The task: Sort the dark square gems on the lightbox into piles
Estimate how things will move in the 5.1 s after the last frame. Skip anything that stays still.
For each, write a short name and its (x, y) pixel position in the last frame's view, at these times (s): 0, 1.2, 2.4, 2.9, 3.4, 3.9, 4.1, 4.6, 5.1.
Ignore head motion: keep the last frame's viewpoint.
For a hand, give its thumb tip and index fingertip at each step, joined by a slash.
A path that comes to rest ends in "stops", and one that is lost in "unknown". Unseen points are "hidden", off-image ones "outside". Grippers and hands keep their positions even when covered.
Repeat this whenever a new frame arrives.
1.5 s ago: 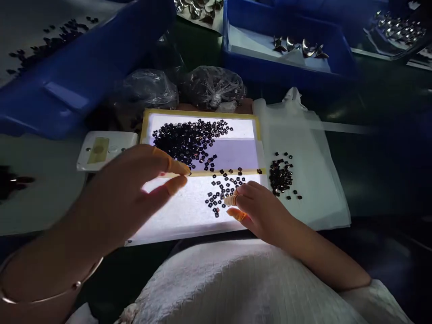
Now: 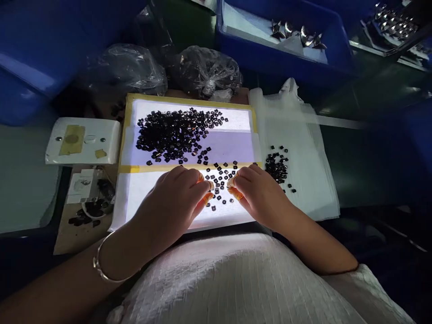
small batch of dark square gems: (220, 184) (221, 183) (209, 187) (208, 188) (204, 193) (212, 188) (216, 189) (219, 184) (220, 184)
left hand: (204, 191)/(208, 190) (204, 194)/(206, 191) (189, 206)/(192, 204) (187, 202)/(187, 202) (185, 203)/(191, 202) (190, 201)/(199, 205) (180, 191)/(186, 195) (192, 195)/(200, 189) (201, 203)/(203, 206)
right hand: (234, 187)/(233, 193) (251, 181)/(247, 189) (220, 198)/(220, 202) (225, 190)/(220, 195) (221, 191)/(214, 197) (234, 190)/(221, 191) (252, 178)/(238, 178) (247, 188)/(233, 188) (248, 187)/(239, 191)

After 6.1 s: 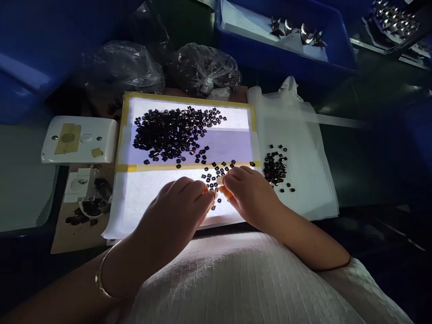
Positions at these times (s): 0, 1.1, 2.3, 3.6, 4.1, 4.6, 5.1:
left hand: (202, 199)/(207, 204) (202, 188)/(201, 190) (189, 200)/(192, 179) (204, 178)/(199, 183) (195, 180)/(192, 188) (193, 178)/(188, 185) (226, 185)/(219, 190)
right hand: (226, 187)/(225, 193) (237, 184)/(234, 192) (253, 169)/(246, 175) (260, 165)/(252, 168) (255, 172)/(246, 174) (252, 170)/(246, 172) (228, 187)/(218, 186)

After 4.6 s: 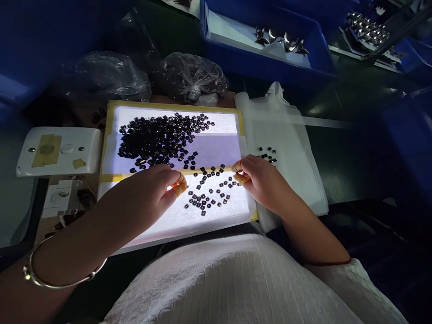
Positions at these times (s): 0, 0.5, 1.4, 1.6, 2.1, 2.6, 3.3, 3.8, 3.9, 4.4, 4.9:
left hand: (181, 185)/(177, 192) (214, 191)/(208, 195) (184, 189)/(183, 191) (191, 177)/(196, 178) (187, 178)/(197, 184) (185, 180)/(185, 188) (191, 174)/(193, 180) (174, 190)/(167, 200) (172, 189)/(169, 197) (181, 186)/(183, 186) (176, 184)/(180, 174)
right hand: (241, 174)/(235, 176) (215, 192)/(206, 192) (228, 187)/(222, 190) (223, 174)/(216, 179) (231, 173)/(224, 177) (210, 176)/(209, 182) (226, 166)/(210, 169) (242, 176)/(225, 178) (244, 176)/(230, 178) (234, 187)/(221, 185) (229, 204)/(228, 207)

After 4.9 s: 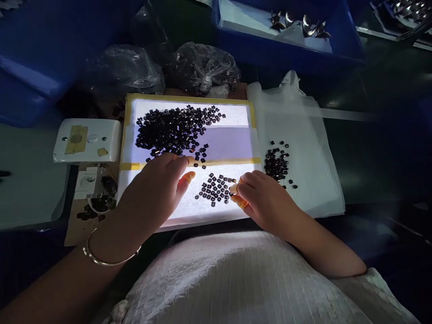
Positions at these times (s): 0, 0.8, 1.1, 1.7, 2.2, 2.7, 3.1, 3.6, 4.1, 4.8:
left hand: (188, 174)/(192, 165) (190, 178)/(189, 185) (200, 196)/(197, 179) (191, 191)/(194, 172) (201, 184)/(210, 173) (210, 207)/(210, 177) (215, 202)/(212, 176) (209, 204)/(203, 176) (206, 205)/(201, 175) (193, 204)/(196, 182)
right hand: (239, 196)/(237, 199) (236, 188)/(233, 188) (227, 200)/(221, 203) (253, 175)/(246, 178) (255, 168)/(249, 171) (248, 167)/(242, 173) (242, 179)/(232, 184) (241, 201)/(231, 174) (242, 198)/(234, 174) (245, 194)/(236, 175)

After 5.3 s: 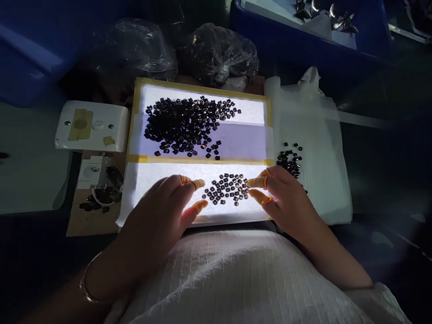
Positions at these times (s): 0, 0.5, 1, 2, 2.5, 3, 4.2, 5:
small batch of dark square gems: (227, 189) (218, 189) (217, 190) (224, 187) (215, 191) (212, 191) (225, 188) (225, 188)
left hand: (201, 202)/(202, 185) (188, 208)/(183, 196) (166, 197)/(189, 194) (207, 219)/(224, 229) (211, 217)/(226, 225) (206, 212)/(226, 223) (207, 209)/(226, 214) (207, 205)/(224, 210)
right hand: (255, 190)/(248, 186) (238, 198)/(234, 206) (230, 195)/(229, 203) (222, 223)/(220, 226) (225, 182)/(224, 189) (221, 189)/(222, 195) (244, 174)/(237, 180) (254, 178)/(249, 183)

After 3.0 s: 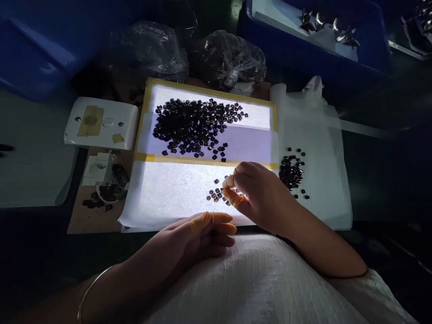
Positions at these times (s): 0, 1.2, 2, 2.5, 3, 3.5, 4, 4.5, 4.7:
small batch of dark square gems: (219, 193) (229, 190) stops
left hand: (212, 213)/(231, 225) (212, 211)/(231, 216) (212, 206)/(229, 212) (208, 206)/(224, 212) (208, 208)/(223, 213) (216, 205)/(229, 214) stops
right hand: (228, 191)/(228, 197) (250, 177)/(243, 182) (261, 181)/(255, 186) (275, 180)/(263, 179) (267, 180)/(258, 178) (263, 196)/(259, 205) (262, 196)/(258, 202) (251, 188)/(247, 199) (252, 187)/(246, 198)

